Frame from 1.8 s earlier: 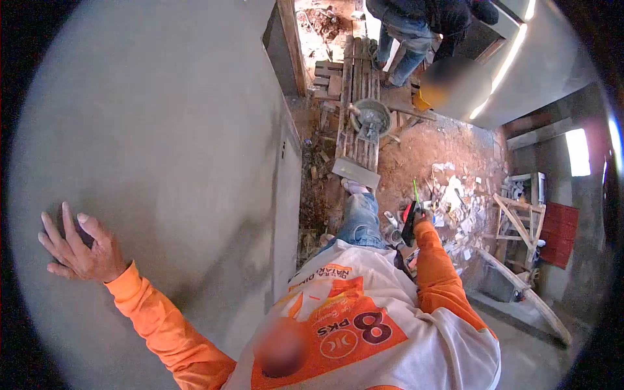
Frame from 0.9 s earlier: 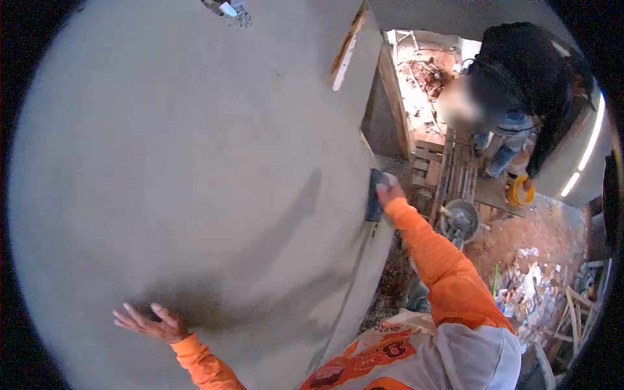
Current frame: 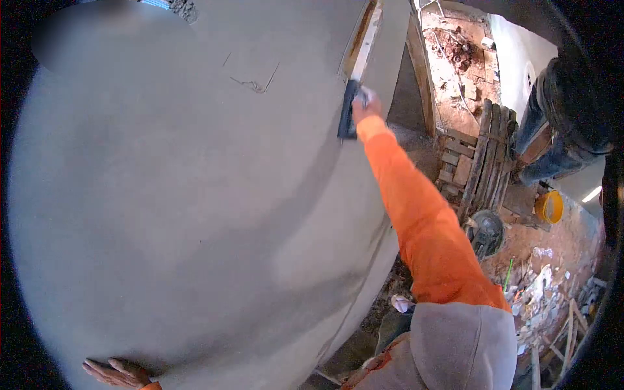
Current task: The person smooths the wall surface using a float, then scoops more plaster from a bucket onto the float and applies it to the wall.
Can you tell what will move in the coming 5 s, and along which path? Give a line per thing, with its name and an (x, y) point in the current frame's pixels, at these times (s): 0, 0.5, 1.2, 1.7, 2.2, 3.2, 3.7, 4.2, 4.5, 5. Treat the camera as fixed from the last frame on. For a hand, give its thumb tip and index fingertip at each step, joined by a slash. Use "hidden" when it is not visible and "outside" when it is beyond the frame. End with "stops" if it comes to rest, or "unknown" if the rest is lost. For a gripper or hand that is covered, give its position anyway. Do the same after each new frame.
black plastering float: (349, 109) (352, 105) (345, 93) (344, 89) (341, 107) (348, 170) (341, 153) (333, 192) (350, 94) (348, 133)
right hand: (354, 99)/(362, 88) (358, 95)/(367, 85) (349, 85)/(353, 73) (348, 80)/(355, 67) (346, 94)/(355, 84) (350, 160)/(356, 147) (349, 143)/(353, 130) (342, 173)/(347, 159) (356, 87)/(362, 74) (353, 123)/(360, 108)

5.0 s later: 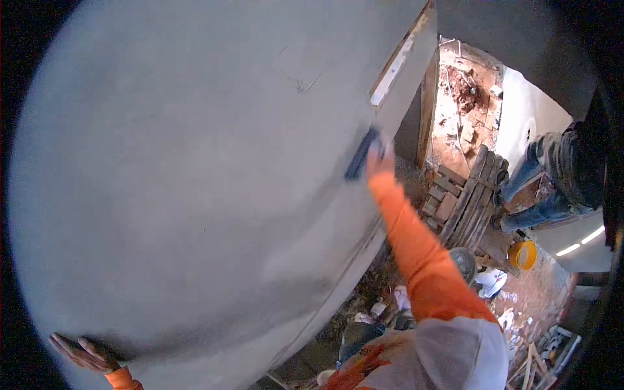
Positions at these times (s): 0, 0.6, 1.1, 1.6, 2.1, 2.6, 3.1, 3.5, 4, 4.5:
black plastering float: (363, 153) (351, 191) (327, 91) (353, 155) (352, 163) (367, 82) (357, 149) (301, 235) (267, 222) (326, 200)
left hand: (79, 337)/(54, 329) (75, 335)/(52, 329) (90, 345)/(75, 339) (90, 344)/(75, 339) (93, 347)/(80, 341) (84, 338)/(65, 333) (81, 337)/(55, 329) (80, 337)/(54, 330) (85, 342)/(57, 334) (89, 348)/(61, 336)
right hand: (371, 146)/(379, 133) (359, 177)/(366, 171) (335, 82)/(345, 64) (361, 140)/(368, 131) (359, 149)/(367, 140) (373, 74)/(379, 62) (365, 140)/(373, 126) (309, 226)/(310, 208) (284, 220)/(288, 198) (326, 194)/(337, 179)

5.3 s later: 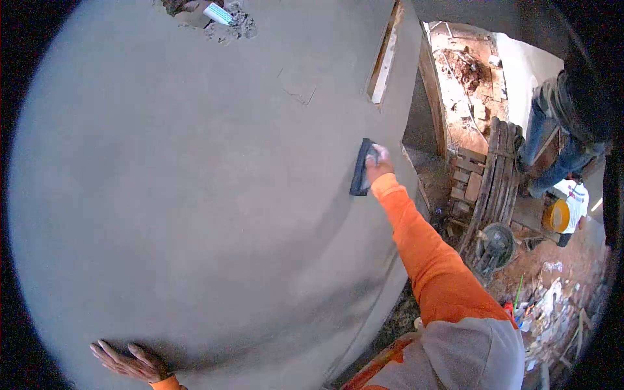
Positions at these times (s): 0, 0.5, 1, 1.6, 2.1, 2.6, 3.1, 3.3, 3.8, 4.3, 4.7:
black plastering float: (363, 167) (355, 146) (348, 146) (349, 176) (342, 203) (313, 177) (346, 139) (366, 163) (361, 173) (352, 156) (356, 126)
right hand: (365, 157)/(370, 143) (358, 135)/(360, 120) (354, 149)/(356, 133) (349, 179)/(348, 164) (346, 202)/(347, 187) (329, 171)/(327, 152) (353, 134)/(357, 118) (371, 147)/(376, 135) (367, 157)/(373, 145) (357, 147)/(360, 132) (360, 121)/(364, 106)

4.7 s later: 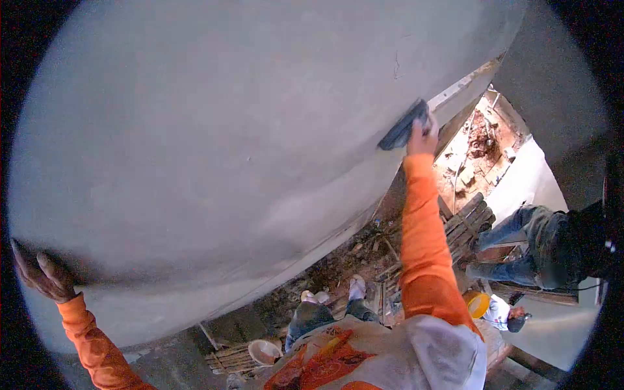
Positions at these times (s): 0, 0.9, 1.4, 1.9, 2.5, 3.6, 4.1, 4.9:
black plastering float: (403, 126) (389, 148) (391, 153) (387, 160) (371, 154) (349, 179) (395, 125) (330, 218)
right hand: (411, 126)/(422, 116) (399, 146)/(410, 136) (402, 152)/(409, 150) (394, 158)/(404, 153) (386, 152)/(398, 141) (366, 167)/(375, 154) (409, 123)/(421, 114) (347, 202)/(354, 193)

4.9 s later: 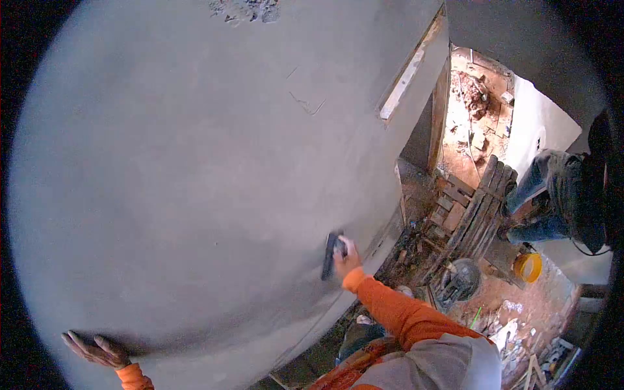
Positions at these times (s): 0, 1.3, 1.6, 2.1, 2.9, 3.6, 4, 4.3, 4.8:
black plastering float: (331, 254) (330, 265) (381, 134) (352, 224) (218, 230) outside (332, 188) (375, 100) (338, 143)
right hand: (342, 235)/(347, 224) (340, 247)/(344, 236) (388, 127)/(395, 117) (359, 219)/(365, 210) (246, 236)/(239, 215) outside (343, 182)/(346, 163) (376, 92)/(380, 80) (349, 127)/(354, 109)

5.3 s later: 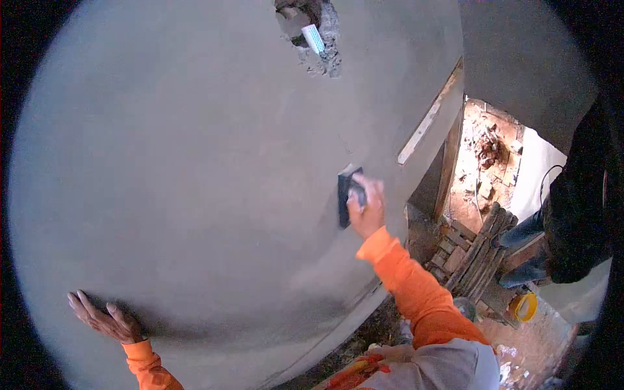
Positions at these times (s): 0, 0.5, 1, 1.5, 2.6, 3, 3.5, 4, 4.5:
black plastering float: (348, 195) (358, 209) (380, 173) (399, 137) (396, 138) (358, 213) (359, 221) (370, 215) (364, 208)
right hand: (363, 179)/(367, 163) (367, 194)/(372, 181) (384, 167)/(390, 154) (404, 129)/(408, 119) (401, 130)/(405, 121) (363, 214)/(367, 201) (364, 211)/(371, 201) (381, 202)/(387, 194) (378, 191)/(383, 180)

